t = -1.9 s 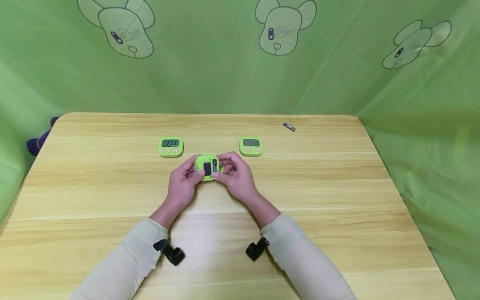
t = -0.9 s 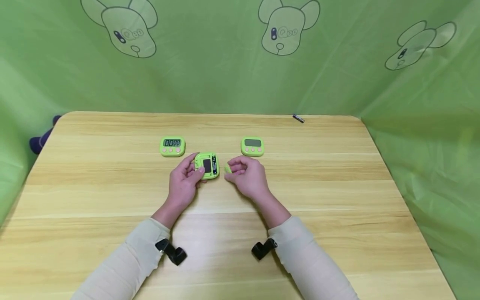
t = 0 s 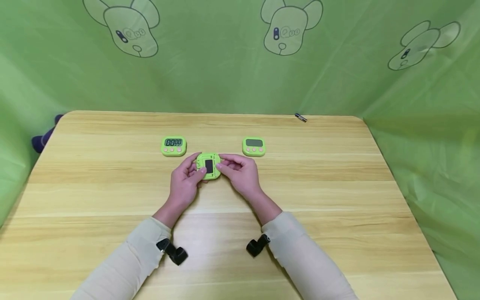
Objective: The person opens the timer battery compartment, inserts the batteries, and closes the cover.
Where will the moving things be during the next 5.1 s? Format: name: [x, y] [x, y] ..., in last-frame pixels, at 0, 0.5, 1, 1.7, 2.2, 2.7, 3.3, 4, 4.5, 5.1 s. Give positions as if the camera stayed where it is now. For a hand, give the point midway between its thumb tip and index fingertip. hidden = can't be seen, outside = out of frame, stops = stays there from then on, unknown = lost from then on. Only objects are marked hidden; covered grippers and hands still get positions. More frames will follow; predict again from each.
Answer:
green digital timer: [209, 166] [208, 167] [207, 163] [213, 156] [214, 148] stops
left hand: [216, 160] [217, 161] [213, 158] [217, 157] [219, 151] [219, 149] [221, 160] [258, 156] [258, 146] [258, 149]
right hand: [230, 160] [230, 165] [225, 164] [232, 160] [232, 151] [233, 148] [239, 163] [276, 160] [273, 150] [275, 151]

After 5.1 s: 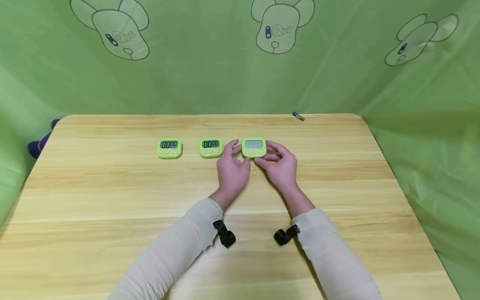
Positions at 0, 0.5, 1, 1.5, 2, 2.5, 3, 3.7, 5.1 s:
green digital timer: [253, 148] [254, 151] [250, 155] stops
green battery cover: hidden hidden hidden hidden hidden hidden [258, 157] [265, 152] [275, 156]
left hand: [255, 150] [258, 150] [256, 150] [255, 153] [263, 155] [261, 156] stops
right hand: [272, 151] [270, 156] [268, 158] [273, 152] [273, 153] [272, 153] [271, 154] [276, 152] [313, 123]

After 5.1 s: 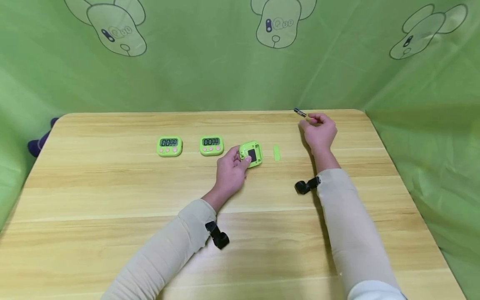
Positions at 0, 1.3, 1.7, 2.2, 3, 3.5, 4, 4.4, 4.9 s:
black AAA battery: [300, 112] [309, 115] [305, 123] [291, 133] [265, 152] [257, 153] stops
right hand: [315, 119] [319, 113] [316, 121] [301, 133] [276, 154] [271, 157] [272, 152] [273, 154] [288, 149]

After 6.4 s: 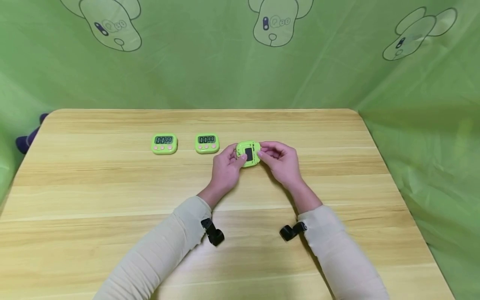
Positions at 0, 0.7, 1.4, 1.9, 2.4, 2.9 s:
green digital timer: [248, 154] [248, 155] [247, 150] [255, 148] [250, 143] [250, 142]

